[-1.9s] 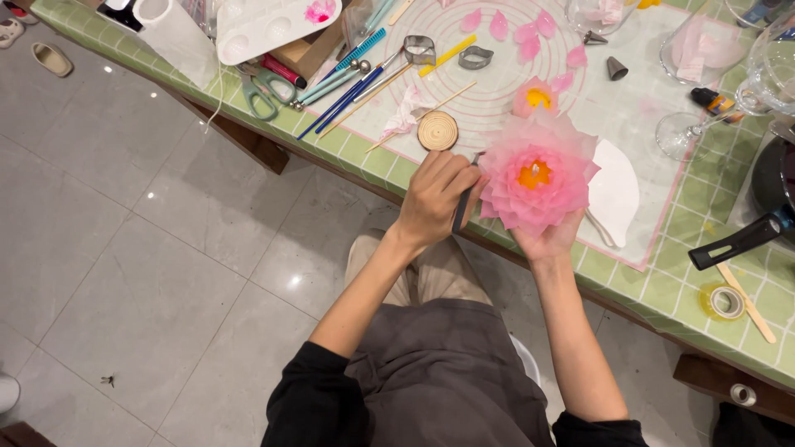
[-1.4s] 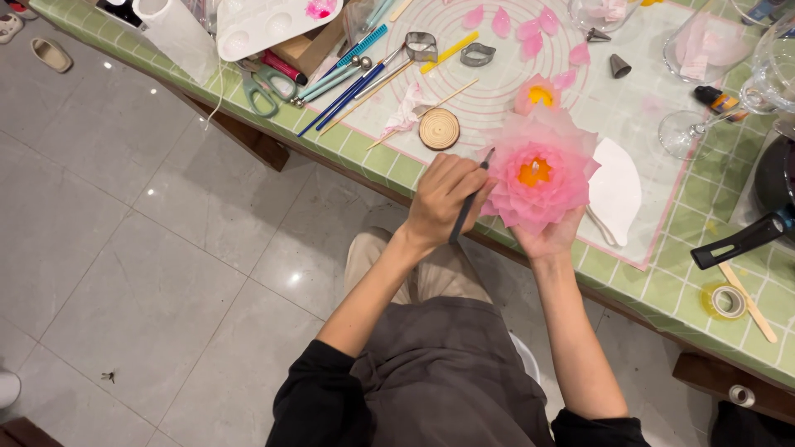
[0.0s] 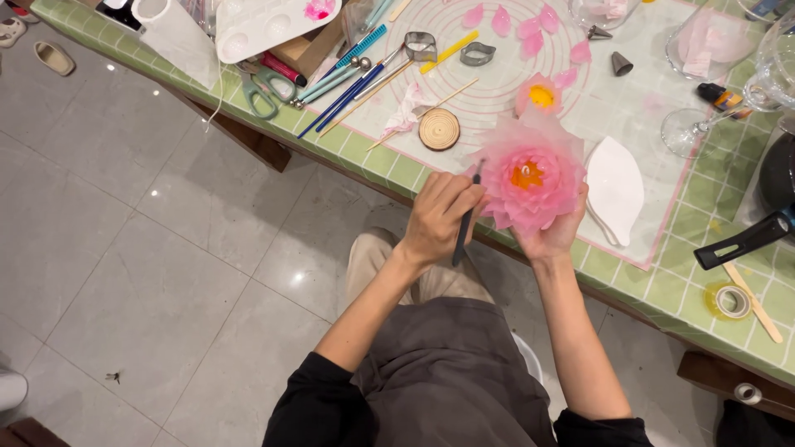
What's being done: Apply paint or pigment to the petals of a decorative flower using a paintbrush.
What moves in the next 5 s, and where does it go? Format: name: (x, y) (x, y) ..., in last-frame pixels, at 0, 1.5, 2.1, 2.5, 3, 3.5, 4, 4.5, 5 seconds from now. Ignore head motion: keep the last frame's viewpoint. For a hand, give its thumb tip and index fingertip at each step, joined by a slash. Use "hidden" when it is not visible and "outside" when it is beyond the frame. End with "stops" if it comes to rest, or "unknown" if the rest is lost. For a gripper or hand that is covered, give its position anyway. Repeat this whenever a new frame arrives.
large pink lotus flower: (528, 174) (529, 177) (531, 174) (532, 175) (530, 175) (537, 177) (551, 187) stops
black paintbrush: (467, 219) (435, 197) (435, 186) (437, 198) (456, 208) (409, 181) (404, 163) (400, 158) (408, 152)
left hand: (488, 196)/(481, 187) (458, 175)/(452, 181) (455, 174)/(449, 181) (460, 183)/(450, 187) (482, 181)/(470, 183) (435, 164)/(433, 168) (416, 158)/(423, 164) (415, 155)/(423, 164) (422, 148)/(429, 156)
right hand: (583, 174)/(543, 147) (587, 178)/(549, 148) (589, 175)/(550, 145) (589, 175)/(551, 145) (588, 176)/(550, 147) (588, 178)/(547, 149) (578, 180)/(545, 167) stops

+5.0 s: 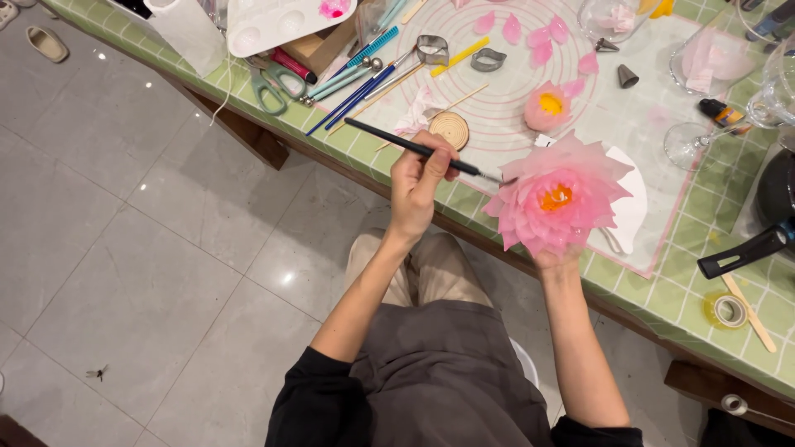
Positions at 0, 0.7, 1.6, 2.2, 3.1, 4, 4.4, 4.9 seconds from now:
large pink lotus flower: (556, 196) (555, 195) (553, 188) (547, 189) (540, 192) (536, 185) (540, 182) (541, 176)
black paintbrush: (425, 151) (425, 144) (418, 169) (481, 232) (466, 216) outside outside outside
left hand: (439, 149)/(445, 157) (438, 141)/(442, 152) (417, 159)/(427, 170) (505, 212)/(496, 206) (493, 198)/(483, 202) outside outside/(303, 3) outside
right hand: (587, 190)/(557, 174) (585, 190)/(556, 173) (592, 192)/(557, 166) (588, 190)/(553, 169) (592, 191)/(554, 166) (580, 187)/(545, 161) stops

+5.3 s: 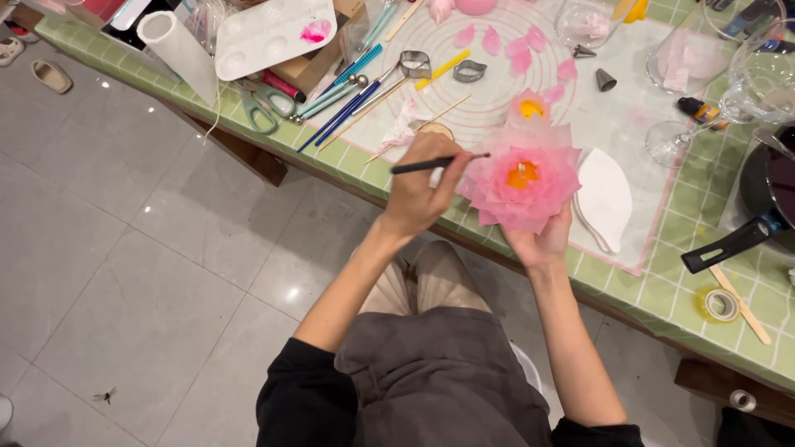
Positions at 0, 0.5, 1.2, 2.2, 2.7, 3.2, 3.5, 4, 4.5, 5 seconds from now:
black paintbrush: (436, 163) (475, 196) (471, 197) (462, 200) (475, 203) (456, 203) (467, 203) (473, 193) (465, 176) (445, 180)
left hand: (466, 153)/(458, 159) (496, 184)/(486, 180) (490, 178)/(483, 177) (485, 180)/(477, 178) (495, 187)/(487, 183) (482, 179)/(473, 183) (488, 183)/(478, 181) (490, 182)/(480, 179) (483, 165)/(472, 168) (467, 160)/(460, 168)

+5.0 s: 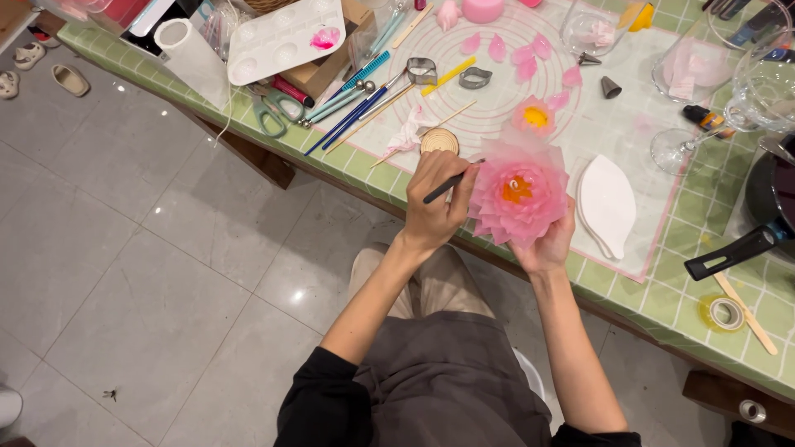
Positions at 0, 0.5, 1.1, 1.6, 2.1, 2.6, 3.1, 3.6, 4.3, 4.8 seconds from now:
black paintbrush: (448, 184) (446, 190) (439, 195) (396, 161) (390, 165) (449, 215) (476, 230) (474, 236) (437, 212) (456, 211)
left hand: (470, 165)/(463, 172) (470, 170)/(461, 174) (466, 176)/(456, 183) (398, 153)/(407, 160) (399, 157)/(410, 165) (477, 197)/(467, 199) (495, 218)/(488, 207) (495, 215)/(485, 207) (465, 187)/(455, 189) (478, 189)/(469, 188)
right hand: (564, 188)/(532, 166) (565, 188)/(533, 166) (566, 189)/(536, 166) (573, 193)/(534, 170) (577, 194)/(535, 170) (569, 193)/(535, 170) (566, 196)/(533, 175) (567, 193)/(533, 173) (573, 193)/(537, 171) (579, 195)/(535, 171)

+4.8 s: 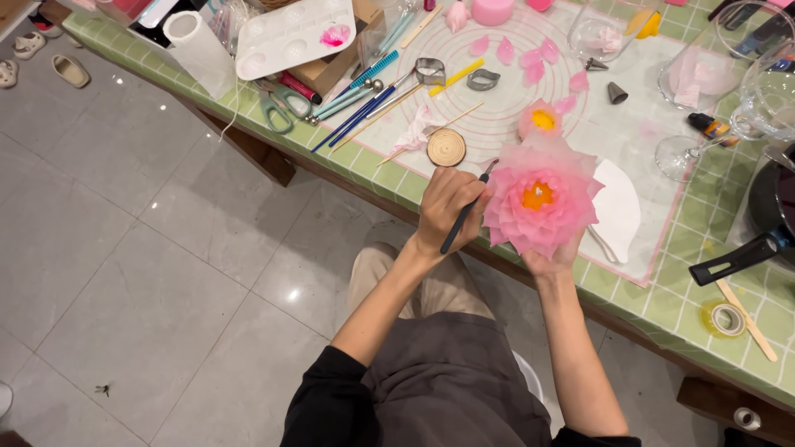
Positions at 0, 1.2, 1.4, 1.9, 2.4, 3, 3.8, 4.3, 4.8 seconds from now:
large pink lotus flower: (538, 195) (541, 191) (549, 191) (552, 181) (563, 187) (558, 185) (553, 186) (546, 186) (542, 187)
black paintbrush: (466, 210) (448, 206) (442, 192) (415, 167) (451, 186) (496, 164) (507, 149) (506, 179) (529, 185)
left hand: (489, 188)/(480, 187) (476, 181)/(469, 185) (475, 178)/(469, 183) (441, 164)/(440, 155) (479, 190)/(479, 184) (511, 180)/(503, 175) (517, 179)/(505, 172) (522, 191)/(508, 183) (530, 200)/(526, 185)
right hand: (586, 198)/(542, 172) (585, 196)/(545, 173) (575, 193)/(546, 169) (583, 187)/(552, 161) (584, 182)/(544, 161) (576, 181)/(547, 164) (577, 188)/(547, 170) stops

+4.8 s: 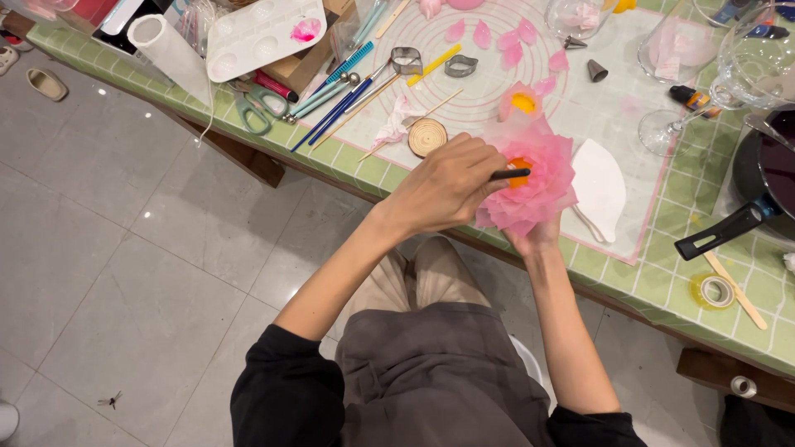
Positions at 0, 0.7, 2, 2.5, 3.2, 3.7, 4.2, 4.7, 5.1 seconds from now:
black paintbrush: (502, 175) (469, 203) (517, 155) (519, 151) (519, 155) (456, 146) (423, 156) (426, 196) (448, 191)
left hand: (504, 190)/(499, 176) (480, 196)/(478, 189) (509, 172)/(510, 159) (516, 164)/(510, 152) (510, 169)/(511, 156) (477, 157)/(463, 157) (451, 168)/(447, 170) (464, 193)/(451, 197) (472, 190)/(457, 193)

